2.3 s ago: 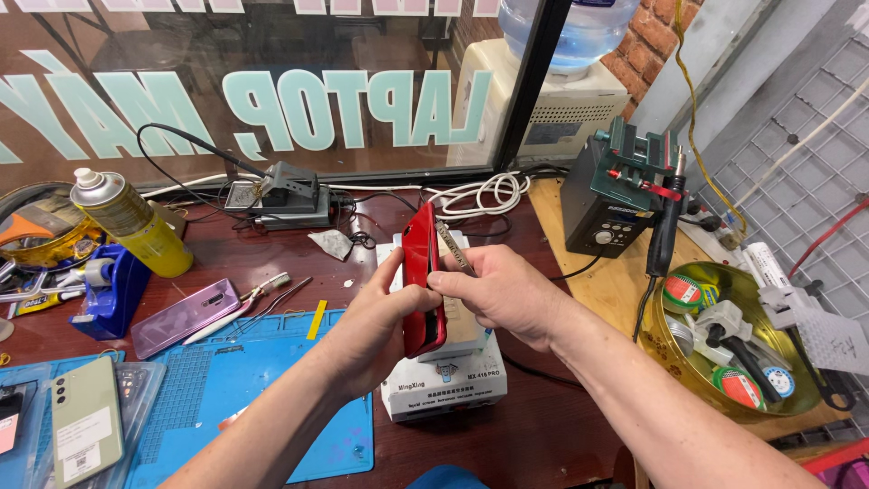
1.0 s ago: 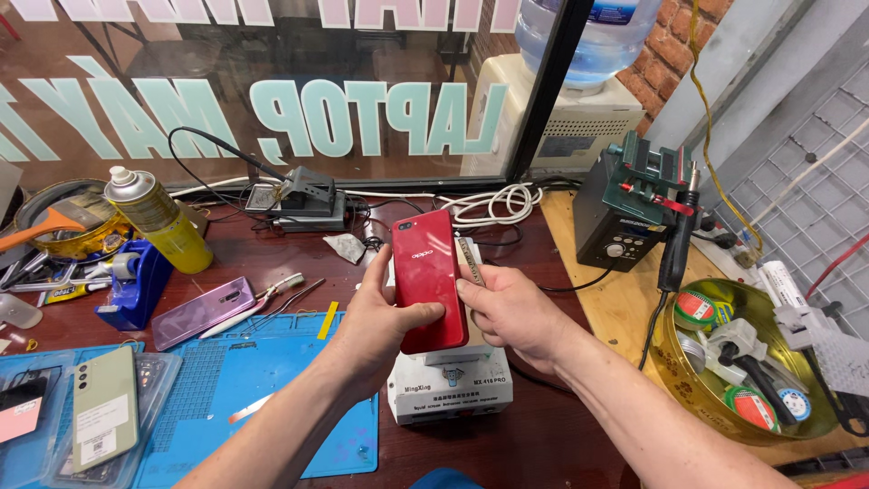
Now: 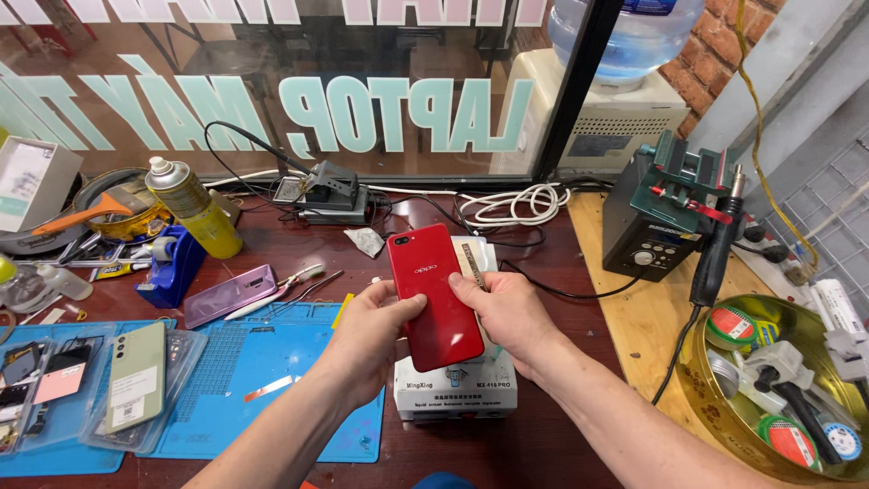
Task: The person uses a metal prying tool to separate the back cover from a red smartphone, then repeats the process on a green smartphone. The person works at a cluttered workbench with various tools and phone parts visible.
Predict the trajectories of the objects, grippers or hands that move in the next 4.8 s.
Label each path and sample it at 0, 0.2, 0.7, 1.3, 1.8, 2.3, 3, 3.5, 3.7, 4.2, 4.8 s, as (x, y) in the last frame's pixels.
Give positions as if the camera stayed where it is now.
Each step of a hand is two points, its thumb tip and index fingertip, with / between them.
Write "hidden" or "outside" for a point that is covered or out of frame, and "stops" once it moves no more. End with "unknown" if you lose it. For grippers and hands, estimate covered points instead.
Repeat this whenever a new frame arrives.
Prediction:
red smartphone: (434, 296) (415, 286) (298, 275) (262, 233) (279, 238) stops
green smartphone: (136, 375) (136, 375) (136, 375) (136, 375) (136, 375) (156, 359) (204, 312) (262, 267) (304, 251) (398, 264) (432, 274)
green phone back cover: (136, 375) (136, 375) (136, 375) (136, 375) (136, 375) (156, 359) (200, 313) (260, 267) (304, 251) (398, 264) (432, 274)
flat metal prying tool: (472, 265) (449, 257) (341, 259) (294, 240) (292, 238) (245, 260) (283, 314) (271, 252) (318, 237) (442, 253) (490, 264)
left hand: (422, 294)/(424, 289) (409, 302)/(421, 295) (287, 282)/(304, 273) (258, 247)/(259, 222) (275, 263)/(277, 254) (166, 352)/(116, 344) (175, 294)/(176, 287) (223, 246)/(246, 243) (255, 237)/(280, 231) (370, 241)/(391, 229) (411, 253)/(426, 238)
right hand: (456, 274)/(441, 292) (435, 266)/(423, 287) (322, 275)/(334, 271) (275, 254)/(280, 262) (284, 243)/(281, 256) (241, 270)/(237, 286) (280, 325)/(289, 322) (247, 274)/(258, 271) (291, 257)/(293, 259) (413, 278)/(406, 273) (467, 294)/(460, 291)

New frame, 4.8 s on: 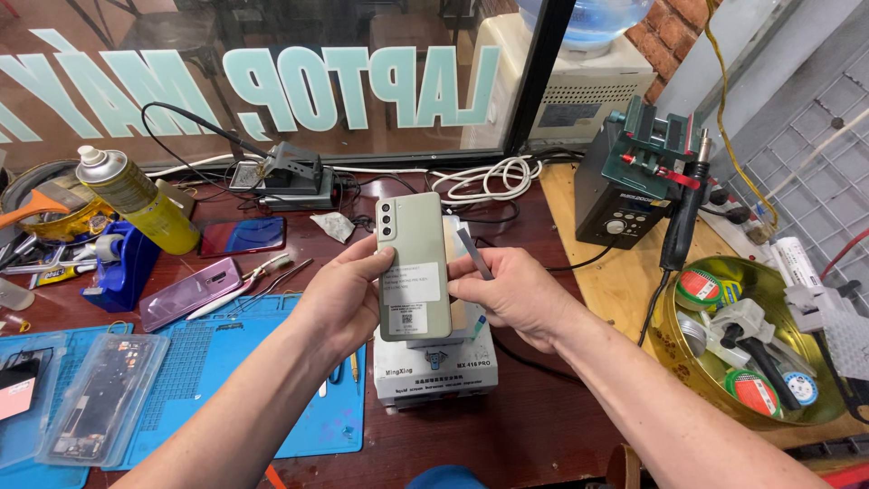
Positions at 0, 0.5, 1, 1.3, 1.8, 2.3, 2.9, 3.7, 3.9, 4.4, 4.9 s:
green smartphone: (413, 266) (420, 252) (416, 252) (418, 247) (411, 233) (435, 234) (445, 231) (438, 232) (448, 234) (436, 241) (462, 250)
green phone back cover: (413, 266) (418, 251) (412, 252) (415, 246) (412, 233) (438, 233) (440, 232) (444, 231) (454, 232) (494, 242) (517, 246)
flat metal prying tool: (474, 254) (484, 244) (475, 252) (473, 246) (463, 244) (470, 242) (468, 228) (475, 242) (477, 240) (535, 235) (561, 247)
left hand: (389, 248)/(404, 229) (395, 251)/(411, 226) (413, 261)/(431, 241) (417, 258)/(418, 238) (389, 203)/(422, 209) (422, 211)/(444, 213) (434, 203)/(459, 223) (431, 204)/(450, 209) (448, 212)/(454, 208) (434, 222)/(452, 222) (467, 260)/(473, 237)
right hand: (452, 288)/(445, 284) (457, 268)/(448, 265) (445, 268)/(446, 265) (442, 260)/(443, 240) (425, 245)/(421, 241) (447, 249)/(447, 245) (461, 256)/(470, 253) (431, 267)/(448, 226) (435, 265)/(439, 239) (508, 248)/(501, 252) (532, 258)/(527, 257)

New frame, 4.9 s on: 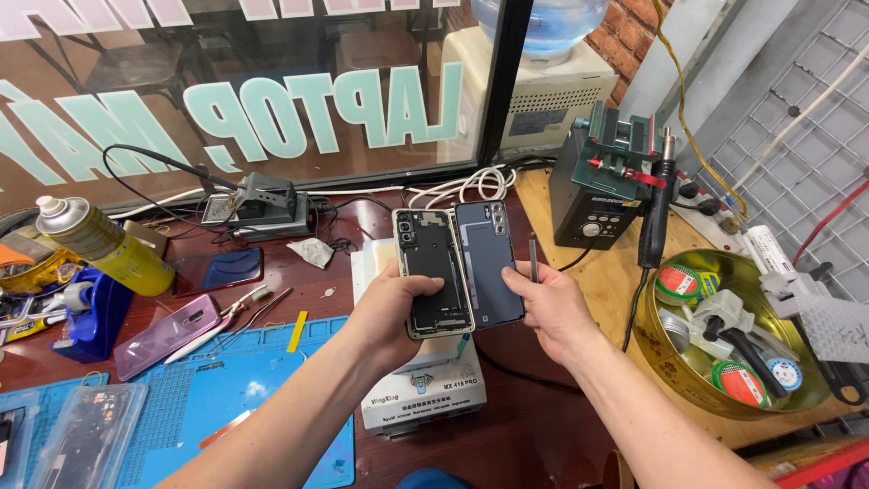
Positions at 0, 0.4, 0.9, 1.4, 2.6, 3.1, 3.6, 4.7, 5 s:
green smartphone: (433, 272) (434, 272) (399, 261) (400, 298) (390, 300) (390, 300) (390, 300) (407, 290) (409, 290)
green phone back cover: (489, 264) (495, 257) (551, 313) (516, 325) stops
flat metal prying tool: (534, 259) (538, 256) (588, 310) (535, 281) (186, 412) (186, 419) stops
gold screwdriver: (341, 388) (341, 388) (341, 388) (341, 388) (341, 388) (341, 388) (336, 375) (489, 226) (501, 237)
straight metal tweezers: hidden hidden (317, 372) (317, 372) (317, 372) (307, 362) (292, 341) (279, 355) (279, 355)
left hand: (439, 282)/(444, 257) (434, 278)/(453, 269) (399, 268)/(412, 257) (394, 305)/(399, 276) (185, 421)/(170, 417) (273, 395)/(275, 387) (305, 363)/(306, 361) (416, 330)/(369, 285) (413, 325)/(374, 292)
right hand: (507, 272)/(502, 271) (511, 264)/(504, 261) (563, 318)/(566, 321) (538, 292)/(527, 294) (314, 267)/(314, 270) (351, 287)/(351, 287) (378, 270)/(382, 272) (486, 204)/(480, 218) (499, 218)/(494, 232)

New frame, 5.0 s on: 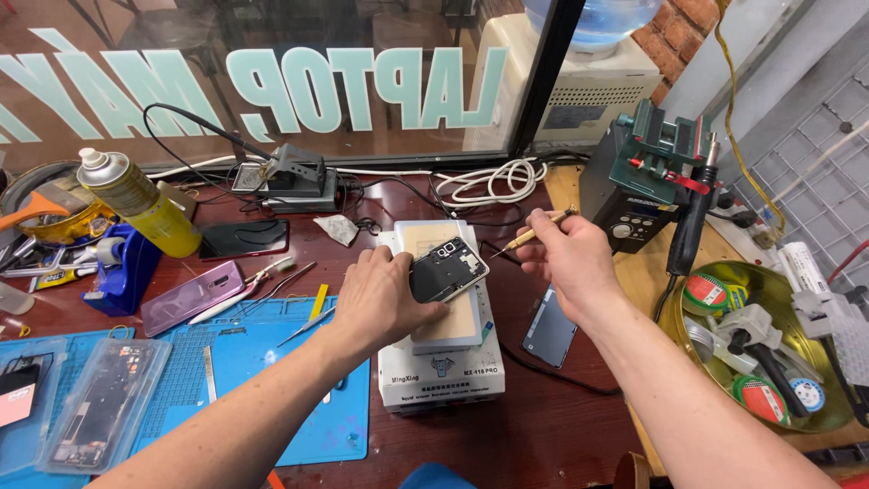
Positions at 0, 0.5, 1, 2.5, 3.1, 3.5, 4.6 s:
green smartphone: (434, 276) (428, 275) (436, 298) (436, 306) stops
gold screwdriver: (534, 232) (495, 288) (485, 247) (451, 250) (446, 242) (452, 239) (485, 240)
left hand: (441, 310)/(404, 274) (428, 310)/(394, 275) (433, 339)/(414, 274) (419, 336)/(415, 323) (413, 335)/(410, 324) (420, 332)/(415, 325) (433, 276)/(438, 272)
right hand: (538, 212)/(530, 226) (495, 273)/(489, 281) (478, 250)/(483, 226) (435, 239)/(418, 234) (428, 241)/(407, 231) (430, 251)/(420, 236) (475, 230)/(469, 220)

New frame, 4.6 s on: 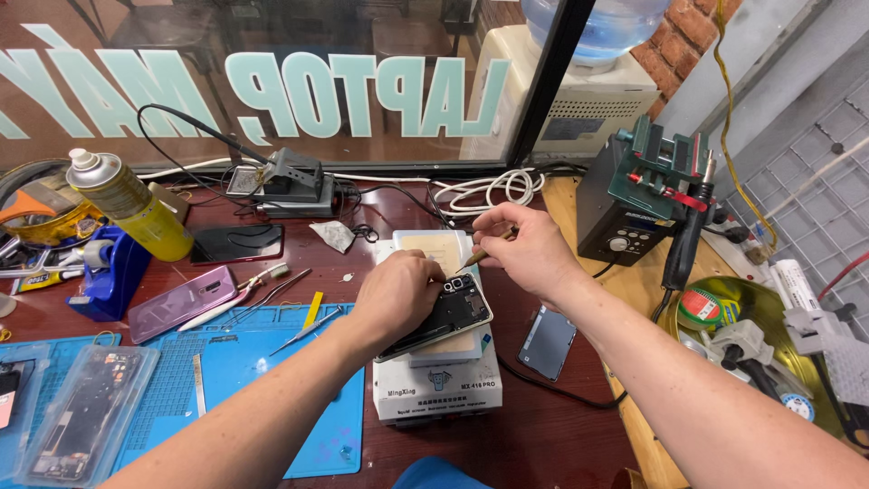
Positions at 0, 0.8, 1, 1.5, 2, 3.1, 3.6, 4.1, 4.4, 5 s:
gold screwdriver: (486, 250) (516, 253) (514, 255) (511, 258) (513, 265) (484, 252) (479, 254) (468, 260) (461, 260) (489, 271)
left hand: (435, 286)/(440, 281) (442, 274)/(439, 274) (437, 271)/(436, 271) (437, 276)/(441, 276) (441, 285)/(448, 283) (410, 267)/(407, 263) (387, 264)/(389, 256) (367, 228)/(380, 219) (432, 278)/(445, 251) (443, 310)/(442, 270)
right hand: (479, 240)/(474, 230) (512, 240)/(506, 232) (510, 241)/(504, 235) (504, 245)/(500, 238) (506, 252)/(501, 245) (484, 239)/(483, 228) (477, 241)/(475, 233) (470, 243)/(471, 231) (466, 241)/(469, 236) (491, 266)/(491, 247)

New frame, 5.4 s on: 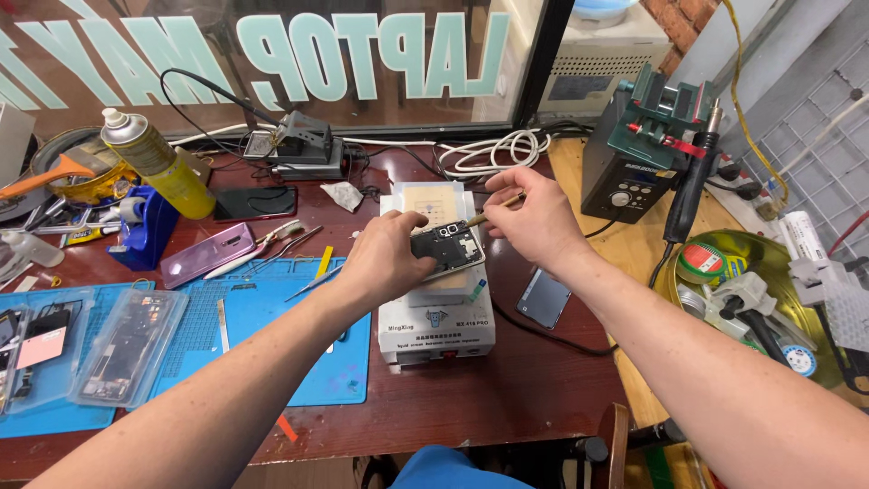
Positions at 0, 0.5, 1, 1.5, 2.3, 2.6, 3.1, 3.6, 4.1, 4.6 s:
green smartphone: (434, 253) (433, 250) (427, 251) (431, 253) (426, 267) (427, 264) (426, 263) (427, 256) (413, 253) (413, 253)
gold screwdriver: (486, 215) (481, 220) (462, 219) (453, 220) (435, 215) (440, 213) (443, 213) (452, 213) (484, 203) (481, 210)
left hand: (432, 264)/(422, 221) (439, 283)/(418, 233) (436, 283)/(413, 238) (436, 285)/(416, 241) (432, 260)/(435, 250) (433, 257)/(435, 247) (429, 260)/(433, 245) (432, 254)/(433, 246) (383, 216)/(385, 211) (384, 220)/(391, 211)
right hand: (490, 210)/(489, 191) (472, 223)/(470, 204) (456, 222)/(452, 204) (440, 227)/(443, 211) (436, 220)/(417, 212) (440, 217)/(425, 211) (439, 218)/(426, 211) (446, 206)/(437, 199) (478, 192)/(473, 182) (477, 198)/(471, 190)

